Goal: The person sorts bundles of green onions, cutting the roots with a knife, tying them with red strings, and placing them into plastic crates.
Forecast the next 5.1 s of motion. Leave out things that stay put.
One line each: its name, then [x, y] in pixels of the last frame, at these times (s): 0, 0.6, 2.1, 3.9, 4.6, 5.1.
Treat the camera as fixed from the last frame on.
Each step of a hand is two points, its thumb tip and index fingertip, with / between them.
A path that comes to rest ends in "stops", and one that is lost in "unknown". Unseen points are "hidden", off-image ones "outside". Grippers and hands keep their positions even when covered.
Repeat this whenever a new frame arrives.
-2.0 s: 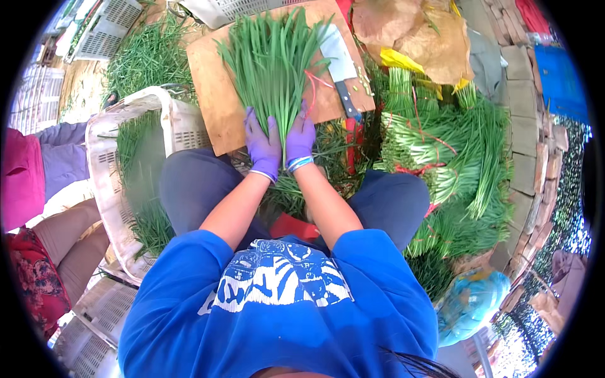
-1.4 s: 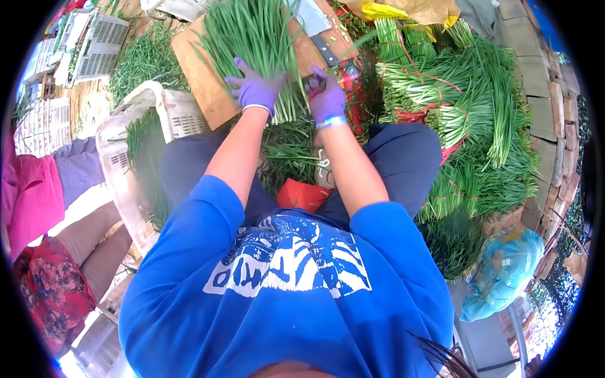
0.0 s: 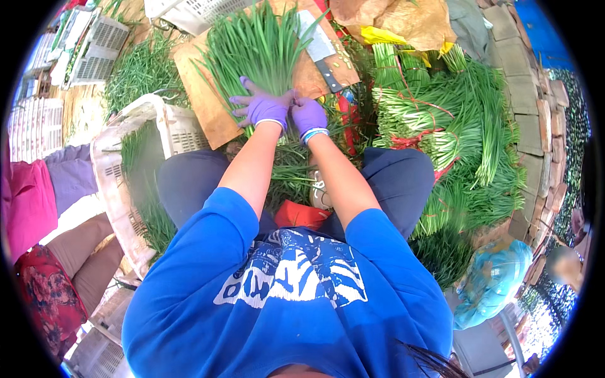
left hand: [294, 95]/[240, 82] [296, 101]/[243, 81] [295, 100]/[246, 82] [219, 147]/[213, 150] [218, 106]/[218, 111] [223, 97]/[220, 101]
right hand: [292, 101]/[297, 102] [304, 104]/[299, 106] [340, 184]/[331, 188] [303, 118]/[305, 123] [309, 76]/[317, 81] [300, 56]/[307, 56]

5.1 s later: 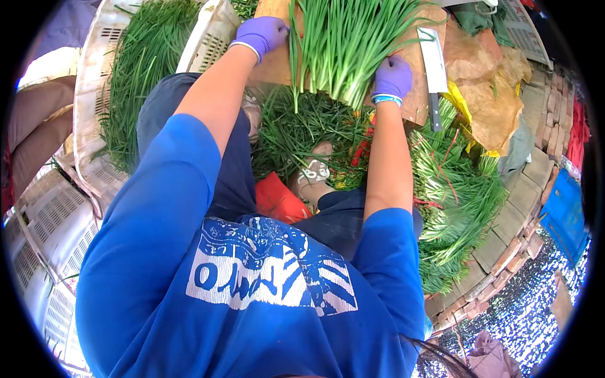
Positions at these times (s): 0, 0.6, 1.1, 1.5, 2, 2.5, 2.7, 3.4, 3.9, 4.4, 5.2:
green onion stalk with several leaves: [295, 61] [296, 57] [284, 54] [324, 171] [312, 246] [368, 170] [440, 32] hidden hidden hidden hidden
left hand: [288, 28]/[280, 30] [296, 92]/[307, 99] [283, 89]/[286, 86] [311, 186]/[317, 188] [299, 212]/[301, 214] [280, 182]/[286, 192] [248, 268]/[243, 253] [154, 64]/[139, 56] [112, 73]/[109, 68] [159, 76]/[156, 73] [166, 16]/outside
right hand: [391, 56]/[394, 61] [406, 105]/[403, 100] [397, 140]/[389, 130] [342, 159]/[321, 150] [343, 198]/[320, 169] [409, 135]/[387, 102] [431, 35]/[420, 31] [300, 64]/[290, 45] [307, 81]/[299, 62] [305, 121]/[297, 96] [290, 132]/[286, 114]

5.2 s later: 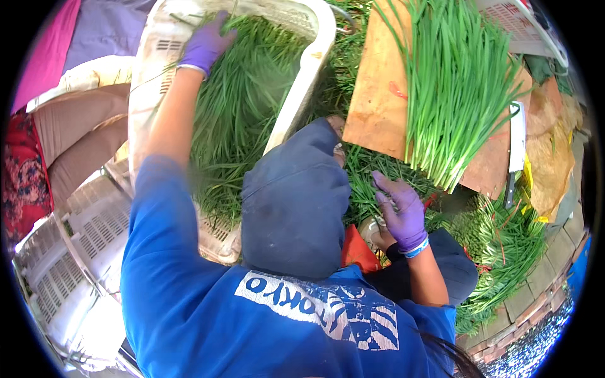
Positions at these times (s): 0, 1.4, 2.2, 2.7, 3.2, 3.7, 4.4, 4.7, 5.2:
bunch of long leafy green onions: [236, 85] [205, 106] [207, 119] [180, 180] [224, 280] [275, 328] [287, 302] [313, 273] [351, 286]
left hand: [238, 34]/[223, 11] [196, 111]/[167, 98] [229, 148]/[199, 133] [196, 196]/[153, 171] [264, 294]/[251, 263] [281, 356]/[285, 343] [166, 279]/[155, 235] [183, 152]/[183, 159] [174, 177]/[172, 172]
right hand: [382, 198]/[381, 180] [385, 209]/[387, 191] [173, 159]/[147, 134] [154, 248]/[130, 226] [228, 330]/[202, 326] [311, 355]/[317, 346] [347, 355]/[366, 352] [411, 356]/[443, 342] [448, 368]/[474, 357]

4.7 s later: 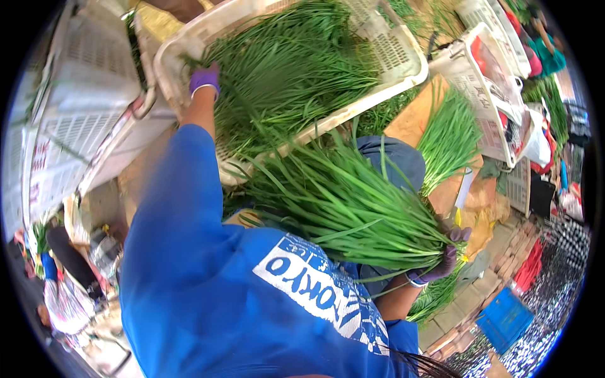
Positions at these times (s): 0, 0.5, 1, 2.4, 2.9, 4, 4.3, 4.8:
bunch of long leafy green onions: [350, 203] [374, 224] [407, 243] [451, 223] [445, 224] [389, 248] [396, 310] [404, 314]
left hand: [220, 61]/[204, 69] [198, 73]/[195, 69] [453, 103]/[459, 61] [399, 234]/[418, 223] [434, 237]/[446, 227] [370, 199]/[383, 190] [412, 198]/[414, 189] [358, 278]/[388, 272]
right hand: [451, 253]/[466, 240] [461, 283]/[472, 274] [460, 310]/[474, 302] [425, 219]/[440, 213] [432, 225]/[441, 214] [404, 293]/[409, 288] [388, 358]/[388, 354] [425, 347]/[423, 343]

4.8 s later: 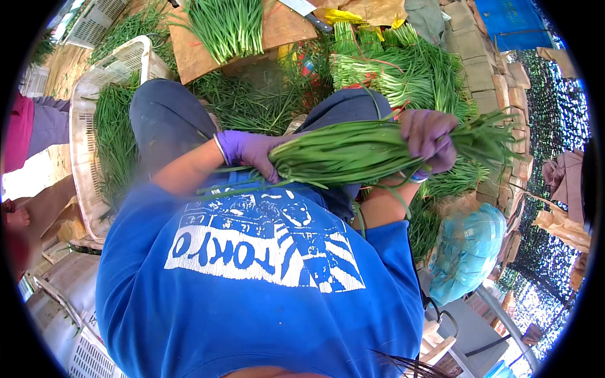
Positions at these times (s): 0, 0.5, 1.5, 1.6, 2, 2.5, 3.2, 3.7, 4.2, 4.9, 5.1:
bunch of long leafy green onions: [364, 153] [362, 119] [359, 127] [362, 123] [378, 121] [386, 100] [338, 126] [335, 126] [329, 138] [325, 137] [326, 134]
loose green onion leaves: hidden [192, 111] [253, 94] [244, 84] hidden hidden hidden hidden hidden hidden hidden
loose green onion leaves: hidden hidden hidden hidden hidden hidden hidden hidden hidden [256, 144] [210, 123]
left hand: [281, 185]/[316, 140] [210, 77]/[229, 63] [267, 83]/[277, 70] [243, 65]/[256, 59] [341, 132]/[331, 121] [266, 55]/[281, 50] [299, 124]/[305, 104] [283, 113]/[284, 96] [282, 147]/[307, 142] [273, 147]/[282, 141] [222, 116]/[236, 109]
right hand: [443, 153]/[432, 151] [431, 135]/[430, 132] [429, 151]/[429, 147] [426, 153]/[427, 148] [409, 117]/[402, 108] [395, 83]/[384, 73] [423, 142]/[420, 138] [425, 141]/[423, 137] [418, 140]/[416, 134] [414, 139]/[412, 131] [418, 141]/[417, 134]

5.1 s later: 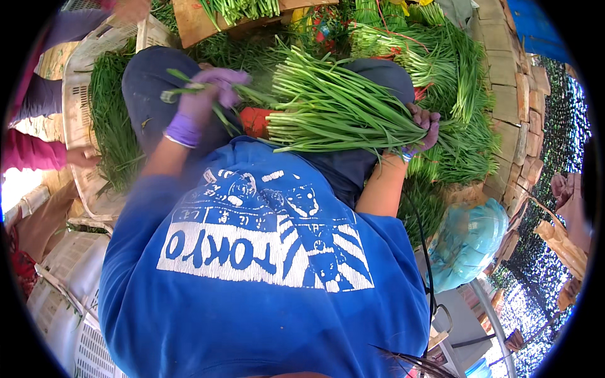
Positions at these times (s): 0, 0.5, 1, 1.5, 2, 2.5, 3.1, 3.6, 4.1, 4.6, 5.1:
bunch of trimmed green onions: [239, 9] [239, 9] [239, 9] [239, 9] [239, 9] [239, 9] [239, 9] [239, 9] [239, 9] outside outside
bunch of long leafy green onions: [340, 106] [352, 110] [351, 107] outside [52, 218] [130, 114] [116, 24] stops
left hand: [226, 83]/[242, 75] [326, 107]/[314, 104] [204, 85]/[210, 69] [406, 59]/outside [60, 202]/[52, 184] [160, 146]/[140, 135] [188, 42]/[179, 46] [204, 16]/[204, 24] [201, 23]/[202, 25] [206, 12]/[210, 12] outside/[229, 0]

